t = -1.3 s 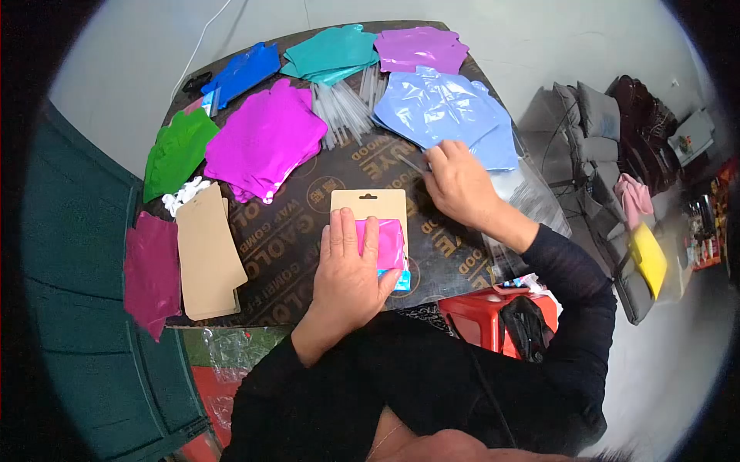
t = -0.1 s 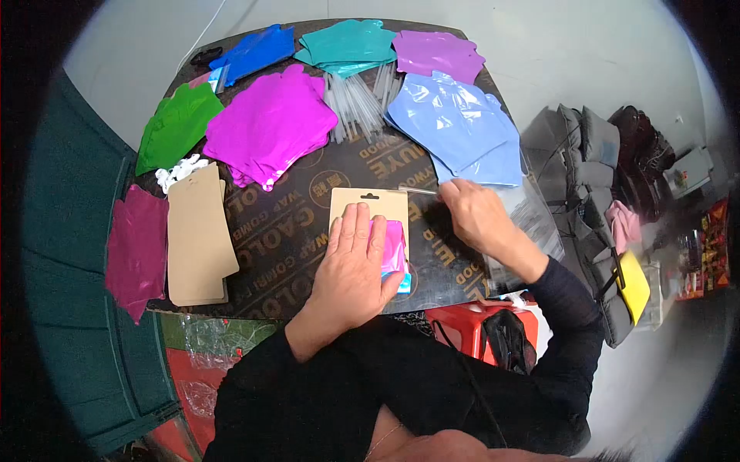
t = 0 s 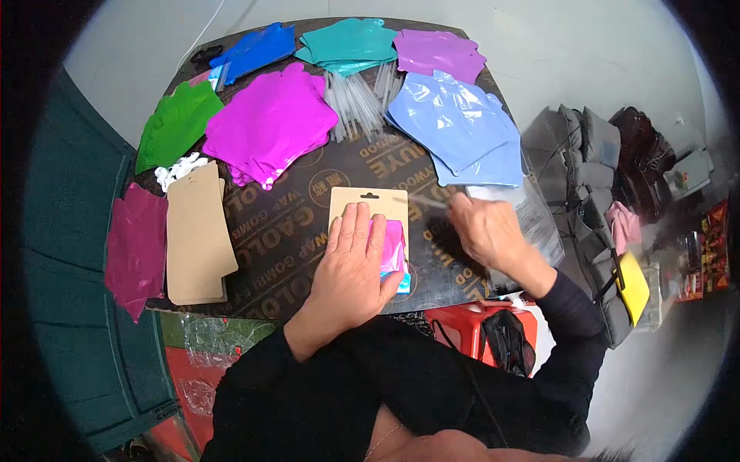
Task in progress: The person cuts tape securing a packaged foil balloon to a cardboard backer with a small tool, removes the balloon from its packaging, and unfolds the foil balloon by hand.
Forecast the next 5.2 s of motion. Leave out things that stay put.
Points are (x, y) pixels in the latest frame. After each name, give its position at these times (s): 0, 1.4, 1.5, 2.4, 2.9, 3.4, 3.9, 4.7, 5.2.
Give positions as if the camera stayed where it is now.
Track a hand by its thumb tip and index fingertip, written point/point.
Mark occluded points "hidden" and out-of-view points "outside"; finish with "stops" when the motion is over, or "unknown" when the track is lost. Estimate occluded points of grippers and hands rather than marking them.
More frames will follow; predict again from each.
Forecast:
clear plastic straw: (441, 204) (434, 251) (439, 257) (421, 266) (417, 272) (427, 248) (424, 248) (440, 203) (429, 256)
left hand: (399, 273)/(380, 218) (398, 274)/(399, 227) stops
right hand: (455, 217)/(464, 214) (452, 260)/(461, 257) (459, 264)/(468, 263) (442, 268)/(446, 265) (437, 274)/(443, 271) (447, 254)/(454, 251) (443, 255)/(449, 251) (454, 221)/(462, 212) (428, 248)/(424, 231)

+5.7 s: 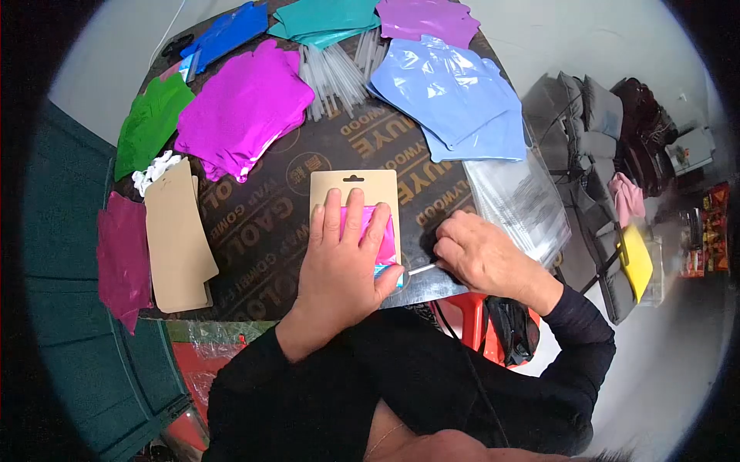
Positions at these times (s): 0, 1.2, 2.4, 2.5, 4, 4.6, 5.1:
clear plastic straw: (432, 266) (407, 232) (414, 228) (412, 227) (432, 182) (432, 182) hidden
right hand: (443, 261)/(447, 251) (430, 241)/(434, 236) (432, 235)/(445, 233) (428, 234)/(441, 233) (412, 238)/(395, 212) (408, 236)/(392, 215) (421, 199)/(408, 175)

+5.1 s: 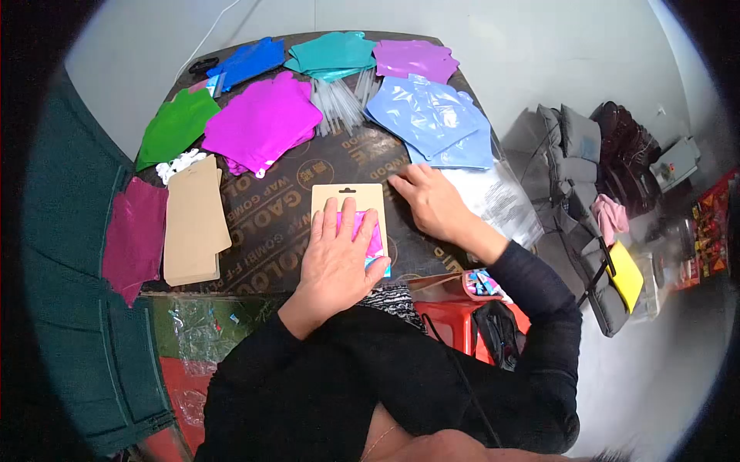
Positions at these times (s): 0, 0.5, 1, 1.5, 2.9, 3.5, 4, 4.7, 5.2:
cardboard backer with folded pink foil balloon: (353, 229) (352, 241) (367, 252) (369, 251) (393, 271) (403, 277) (405, 275) (532, 259) (545, 263)
left hand: (383, 258)/(371, 212) (382, 275)/(368, 230) (398, 290)/(384, 245) (406, 281)/(383, 242) (398, 292)/(399, 257) (400, 290)/(413, 260) (404, 292)/(416, 253) (462, 219)/(459, 207) (501, 216)/(492, 198)
right hand: (405, 195)/(394, 176) (405, 296)/(404, 318) (409, 284)/(391, 307) (419, 283)/(401, 298) (417, 278)/(406, 276) (431, 290)/(425, 284) (430, 288)/(426, 283) (555, 283)/(556, 270) (566, 283)/(567, 271)

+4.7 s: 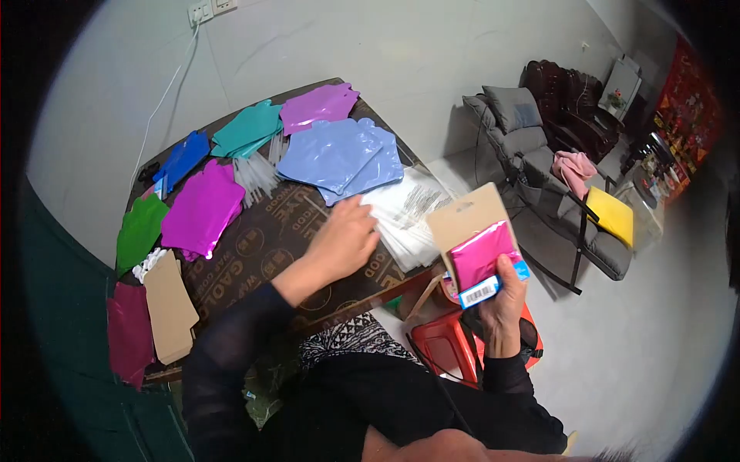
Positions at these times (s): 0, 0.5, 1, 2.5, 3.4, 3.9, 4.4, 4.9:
cardboard backer with folded pink foil balloon: (478, 245) (497, 239) (471, 243) (405, 269) (400, 275) (397, 274) (395, 273) (380, 289)
clear plastic packaging bag: (410, 216) (418, 220) (320, 239) (280, 278) (274, 281) (272, 276) (276, 277) (281, 282)
left hand: (376, 236)/(373, 226) (430, 217)/(416, 204) (299, 274)/(293, 241) (317, 293)/(300, 291) (317, 297)/(294, 291) (303, 290)/(289, 291) (305, 293)/(300, 299) (314, 291)/(309, 290)
right hand: (499, 258)/(498, 244) (518, 253)/(517, 241) (494, 255)/(489, 239) (435, 269)/(433, 256) (430, 276)/(428, 263) (428, 276)/(428, 264) (427, 273)/(427, 263) (411, 281)/(411, 276)

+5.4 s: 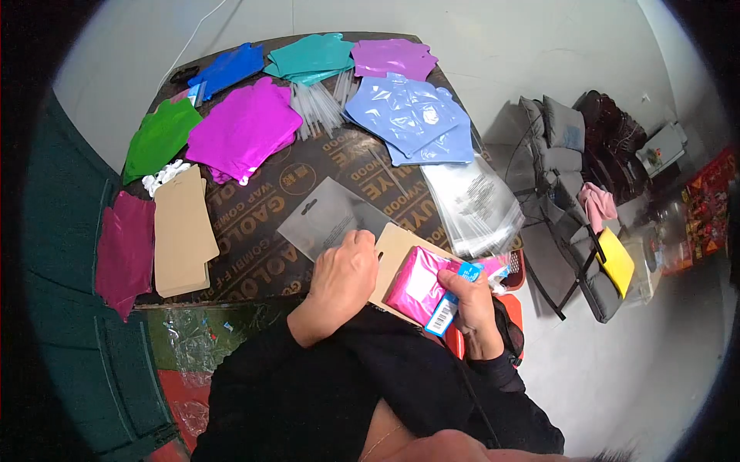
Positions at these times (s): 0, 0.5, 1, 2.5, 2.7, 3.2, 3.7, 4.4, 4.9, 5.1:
cardboard backer with folded pink foil balloon: (416, 277) (407, 273) (407, 270) (372, 205) (366, 206) (344, 197) (342, 162) (323, 114) (319, 97) (316, 98)
clear plastic packaging bag: (341, 231) (347, 227) (345, 229) (331, 159) (325, 156) (321, 151) (332, 129) (318, 89) (319, 79) (317, 81)
left hand: (369, 257)/(364, 253) (379, 258)/(376, 254) (383, 266)/(382, 263) (358, 217)/(352, 189) (358, 216)/(346, 180) (347, 216)/(344, 178) (345, 238)/(352, 200) (306, 181)/(316, 143) (301, 147)/(308, 118) (297, 145)/(305, 123)
right hand: (440, 276)/(441, 271) (432, 274)/(429, 270) (433, 275)/(432, 266) (414, 212)/(413, 205) (407, 212)/(405, 207) (403, 221)/(399, 217) (399, 197)/(395, 184) (379, 164)/(374, 158) (363, 136)/(361, 137) (360, 133)/(358, 138)

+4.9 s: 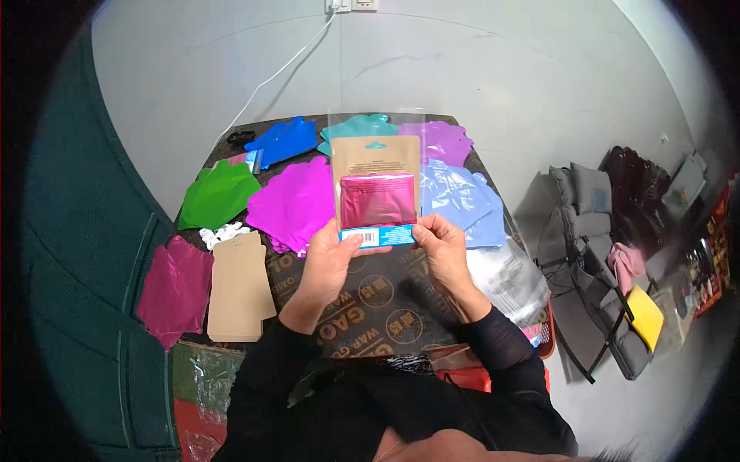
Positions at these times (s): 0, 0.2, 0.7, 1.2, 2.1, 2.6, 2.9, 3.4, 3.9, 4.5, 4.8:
cardboard backer with folded pink foil balloon: (377, 194) (374, 193) (368, 197) (368, 195) (362, 199) (382, 209) (379, 221) (365, 257) (371, 273) (371, 257) (370, 260)
clear plastic packaging bag: (377, 178) (374, 178) (367, 189) (367, 191) (361, 197) (380, 207) (377, 220) (359, 257) (365, 270) (366, 254) (365, 257)
left hand: (362, 237)/(368, 212) (358, 235)/(364, 215) (349, 236)/(357, 236) (353, 240)/(360, 244) (363, 248)/(368, 243) (382, 257)/(389, 260) (351, 269)/(361, 274) (306, 251)/(317, 251) (317, 265)/(318, 269) (319, 266)/(319, 273) (320, 278)/(321, 284)
right hand: (412, 229)/(411, 229) (409, 226)/(408, 229) (403, 233)/(401, 239) (404, 236)/(404, 240) (404, 236)/(407, 242) (396, 241)/(391, 237) (410, 230)/(407, 223) (398, 252)/(390, 241) (401, 259)/(391, 243) (401, 250)/(392, 233) (400, 252)/(390, 233)

